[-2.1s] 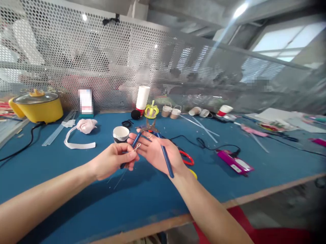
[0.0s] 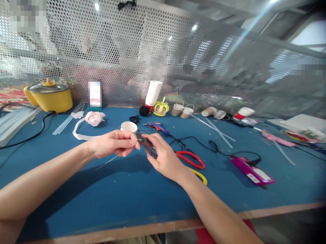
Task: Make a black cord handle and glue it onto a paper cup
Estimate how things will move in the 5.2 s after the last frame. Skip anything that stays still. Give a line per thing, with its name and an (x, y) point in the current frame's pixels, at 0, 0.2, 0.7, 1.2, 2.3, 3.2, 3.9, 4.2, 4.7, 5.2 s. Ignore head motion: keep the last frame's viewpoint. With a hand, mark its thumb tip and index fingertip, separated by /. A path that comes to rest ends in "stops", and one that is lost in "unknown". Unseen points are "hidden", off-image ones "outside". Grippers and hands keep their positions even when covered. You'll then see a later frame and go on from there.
thin silver wire: (117, 156) (118, 156) (120, 155) (124, 153) (121, 156) (133, 145) (130, 150) (124, 158) stops
left hand: (137, 141)/(137, 149) (138, 141)/(138, 150) (139, 141)/(137, 148) (138, 141)/(139, 147) (138, 142)/(140, 148) (137, 142)/(140, 145) (138, 143)/(138, 149) (140, 145)/(141, 151) (143, 144)/(142, 150) (142, 143)/(142, 147)
right hand: (149, 152)/(141, 137) (149, 152)/(141, 139) (149, 152)/(142, 138) (149, 152)/(142, 137) (149, 151)/(142, 140) (148, 151)/(143, 140) (149, 152)/(143, 144) (148, 153)/(143, 140) (149, 151)/(143, 144) (147, 151)/(140, 148)

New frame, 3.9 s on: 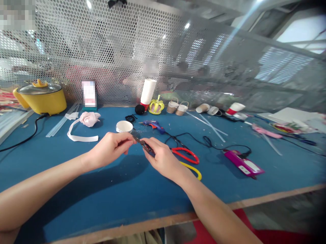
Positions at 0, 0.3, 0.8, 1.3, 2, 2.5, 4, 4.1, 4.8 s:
blue-handled pliers: (144, 145) (143, 143) (145, 144) (144, 146) (143, 143) (144, 145) (137, 142) stops
thin silver wire: (125, 149) (119, 157) (117, 158) (118, 159) (126, 145) (119, 154) (125, 137) (124, 146) (126, 137)
left hand: (133, 142)/(133, 147) (135, 143)/(136, 149) (138, 142)/(137, 148) (137, 141)/(137, 145) (133, 141)/(131, 146) (133, 140)/(135, 145) (125, 137)/(122, 140) (128, 140)/(123, 142) (123, 136)/(121, 137)
right hand: (145, 150)/(139, 143) (143, 151)/(138, 139) (144, 149)/(138, 142) (142, 149)/(135, 146) (142, 149)/(139, 137) (141, 148)/(136, 142) (134, 144)/(130, 138) (134, 146)/(130, 138) (135, 144)/(131, 142)

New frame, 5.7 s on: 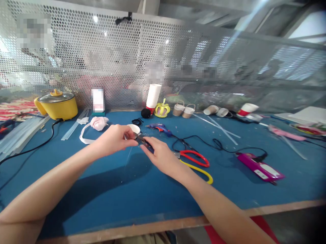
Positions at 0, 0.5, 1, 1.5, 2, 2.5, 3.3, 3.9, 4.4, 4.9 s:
blue-handled pliers: (145, 143) (147, 146) (147, 147) (149, 145) (147, 145) (147, 145) (152, 143) (148, 146) stops
thin silver wire: (130, 148) (130, 153) (130, 159) (132, 152) (132, 149) (137, 140) (131, 151) (134, 148) (133, 150) (136, 144)
left hand: (136, 141)/(132, 140) (137, 143)/(141, 151) (141, 148)/(134, 151) (134, 137)/(140, 147) (139, 145)/(134, 149) (136, 140)/(130, 145) (138, 148)/(142, 152) (137, 144)/(130, 150) (135, 141)/(139, 150) (138, 144)/(133, 149)
right hand: (141, 146)/(139, 141) (141, 151)/(138, 145) (142, 151)/(139, 145) (144, 147)/(139, 142) (142, 146)/(138, 143) (144, 146)/(142, 143) (146, 144)/(142, 140) (143, 149)/(138, 142) (144, 151)/(138, 149) (143, 148)/(139, 146)

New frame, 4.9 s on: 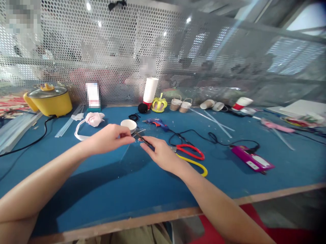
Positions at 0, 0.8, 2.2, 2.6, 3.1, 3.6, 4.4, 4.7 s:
thin silver wire: (132, 139) (127, 146) (131, 138) (133, 145) (137, 135) (134, 139) (137, 133) (137, 136)
left hand: (134, 139)/(129, 144) (129, 138)/(128, 145) (135, 141)/(128, 146) (130, 137)/(134, 147) (133, 139)/(125, 142) (139, 146)/(130, 147) (130, 138)/(124, 144) (133, 136)/(133, 145)

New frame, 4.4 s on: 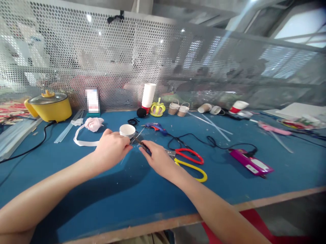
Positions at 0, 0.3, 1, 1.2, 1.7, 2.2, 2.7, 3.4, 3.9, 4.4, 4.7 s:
left hand: (129, 143)/(123, 149) (131, 141)/(132, 150) (136, 144)/(130, 149) (136, 144)/(129, 149) (133, 141)/(133, 145) (132, 144)/(127, 149) (128, 141)/(124, 146) (131, 144)/(130, 148) (128, 137)/(130, 148) (131, 141)/(126, 146) (132, 144)/(130, 146)
right hand: (140, 147)/(137, 145) (141, 147)/(135, 144) (139, 151)/(136, 145) (139, 150)/(136, 148) (140, 147)/(136, 146) (138, 148)/(135, 148) (138, 148)/(136, 148) (138, 147)/(135, 146) (138, 152)/(133, 150) stops

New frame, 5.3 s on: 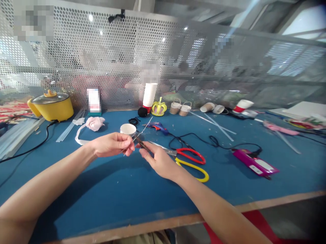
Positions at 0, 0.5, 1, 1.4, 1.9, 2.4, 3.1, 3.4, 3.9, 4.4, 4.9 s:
thin silver wire: (139, 135) (140, 133) (140, 130) (141, 134) (143, 133) (145, 132) (145, 131) (145, 131) (146, 129) (147, 130) (150, 127)
left hand: (133, 140)/(131, 149) (133, 139)/(137, 148) (133, 143)/(126, 148) (131, 138)/(132, 148) (132, 139)/(128, 145) (137, 146)/(129, 149) (135, 141)/(128, 147) (134, 137)/(135, 145) (132, 139)/(128, 144) (139, 143)/(131, 149) (137, 138)/(136, 145)
right hand: (140, 148)/(134, 147) (141, 147)/(136, 150) (138, 149)/(136, 146) (138, 151)/(134, 150) (138, 148)/(135, 149) (140, 148)/(136, 147) (140, 147)/(137, 146) (142, 146)/(137, 148) (140, 146)/(138, 143) (141, 146)/(138, 146) (143, 143)/(139, 143)

